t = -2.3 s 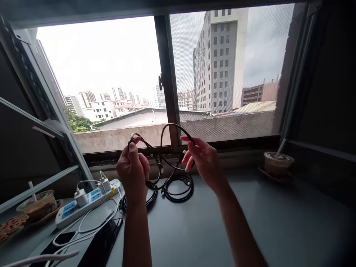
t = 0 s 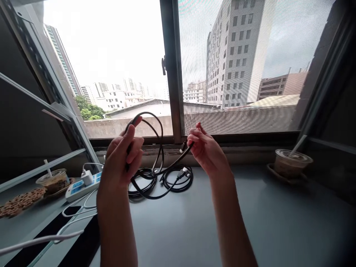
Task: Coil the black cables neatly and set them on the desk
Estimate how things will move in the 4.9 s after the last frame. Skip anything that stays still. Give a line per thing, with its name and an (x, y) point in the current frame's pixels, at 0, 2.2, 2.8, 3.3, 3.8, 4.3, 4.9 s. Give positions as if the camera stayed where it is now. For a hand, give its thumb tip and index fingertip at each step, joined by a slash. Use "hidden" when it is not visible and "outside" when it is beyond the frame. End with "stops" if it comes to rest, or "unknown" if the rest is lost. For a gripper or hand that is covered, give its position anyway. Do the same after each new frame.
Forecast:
black HDMI cable: (156, 159) (178, 173) (161, 159) (146, 162) (146, 165) (144, 163) (165, 171)
left hand: (133, 126)/(145, 119) (146, 143)/(149, 135) (123, 131)/(133, 143) (103, 133)/(107, 143) (102, 133)/(118, 155) (93, 133)/(105, 158) (117, 128)/(129, 152)
right hand: (195, 130)/(198, 125) (187, 146)/(185, 146) (190, 148)/(192, 148) (252, 127)/(231, 139) (188, 169)/(186, 157) (196, 170)/(192, 168) (180, 150)/(179, 150)

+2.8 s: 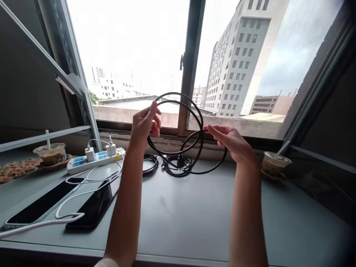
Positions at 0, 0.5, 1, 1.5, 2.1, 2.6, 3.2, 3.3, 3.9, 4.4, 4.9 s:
black HDMI cable: (182, 133) (164, 138) (170, 136) (165, 136) (185, 143) (195, 140) (193, 138) (192, 143) (196, 168) (189, 150) (197, 152)
left hand: (159, 103)/(161, 116) (140, 102)/(139, 112) (149, 98)/(155, 119) (141, 97)/(146, 120) (156, 99)/(161, 121) (159, 104)/(163, 112) (116, 103)/(128, 125) (110, 106)/(130, 126) (189, 144)/(177, 152) (150, 97)/(143, 119) (151, 98)/(153, 105)
right hand: (208, 127)/(205, 132) (255, 121)/(235, 132) (202, 146)/(199, 139) (204, 152)/(199, 152) (199, 128)/(195, 131) (225, 118)/(219, 124) (245, 118)/(241, 121) (245, 115)/(237, 119) (219, 116)/(208, 119) (223, 125)/(219, 126) (239, 119)/(231, 119)

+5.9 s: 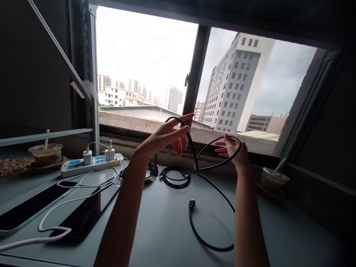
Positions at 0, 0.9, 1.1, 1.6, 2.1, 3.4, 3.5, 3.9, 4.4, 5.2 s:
black HDMI cable: (199, 162) (177, 162) (175, 156) (182, 159) (187, 169) (199, 166) (202, 166) (210, 162) (219, 146) (210, 153)
left hand: (190, 130)/(194, 116) (186, 125)/(181, 124) (177, 118)/(172, 117) (160, 115)/(160, 110) (181, 131)/(182, 131) (192, 124)/(198, 138) (203, 136)/(199, 147) (177, 120)/(183, 133) (203, 187)/(199, 190) (208, 141)/(212, 138)
right hand: (223, 134)/(218, 137) (180, 191)/(173, 179) (168, 187)/(166, 185) (213, 152)/(207, 155) (211, 143)/(207, 145) (218, 132)/(220, 139) (222, 131)/(223, 134) (232, 126)/(232, 129) (257, 123)/(255, 125) (225, 130)/(231, 126)

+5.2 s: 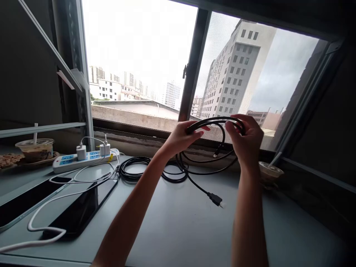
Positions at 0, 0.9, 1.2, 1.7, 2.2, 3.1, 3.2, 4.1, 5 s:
black HDMI cable: (209, 147) (205, 119) (195, 135) (209, 139) (212, 136) (195, 127) (197, 125) (193, 151) (201, 144)
left hand: (207, 134)/(210, 132) (178, 112)/(181, 127) (182, 120)/(174, 131) (188, 139)/(188, 149) (193, 134)/(192, 146) (167, 98)/(157, 120) (165, 97)/(158, 120) (190, 120)/(185, 133) (188, 122)/(188, 125)
right hand: (225, 123)/(230, 120) (227, 117)/(225, 136) (207, 127)/(209, 129) (224, 121)/(237, 137) (231, 120)/(242, 138) (203, 136)/(202, 142) (205, 133)/(206, 144) (201, 125)/(200, 125) (242, 120)/(241, 121)

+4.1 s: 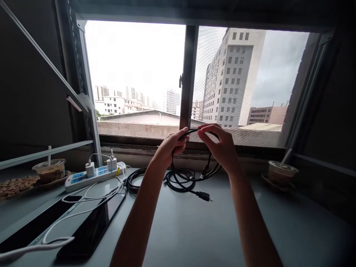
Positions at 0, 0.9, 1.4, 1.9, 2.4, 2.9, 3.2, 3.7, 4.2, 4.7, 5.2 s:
black HDMI cable: (196, 159) (203, 152) (194, 159) (183, 157) (178, 151) (197, 148) (193, 154) (199, 140) (213, 139) (210, 138) (218, 134)
left hand: (189, 129)/(186, 142) (187, 131)/(188, 134) (186, 128)/(184, 131) (192, 132)/(188, 126) (196, 130)/(193, 129) (191, 133)/(191, 130) (182, 133)/(177, 141) (158, 123)/(159, 134) (184, 132)/(185, 159) (192, 144)/(178, 154) (201, 141)/(190, 152)
right hand: (200, 133)/(199, 133) (241, 123)/(241, 124) (216, 128)/(212, 127) (194, 147)/(195, 159) (190, 142)/(188, 149) (224, 122)/(215, 124) (241, 130)/(242, 127) (282, 130)/(277, 126) unknown

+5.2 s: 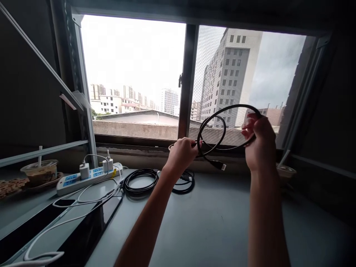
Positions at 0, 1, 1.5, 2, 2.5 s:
black HDMI cable: (220, 135) (205, 139) (188, 145) (194, 143) (201, 149)
left hand: (203, 142)/(191, 154) (170, 129)/(161, 143) (161, 124)/(156, 139) (183, 133)/(173, 148) (195, 140)/(179, 147)
right hand: (252, 121)/(251, 132) (247, 129)/(245, 135) (214, 147)/(206, 147) (214, 145)/(209, 145) (215, 148)/(215, 149)

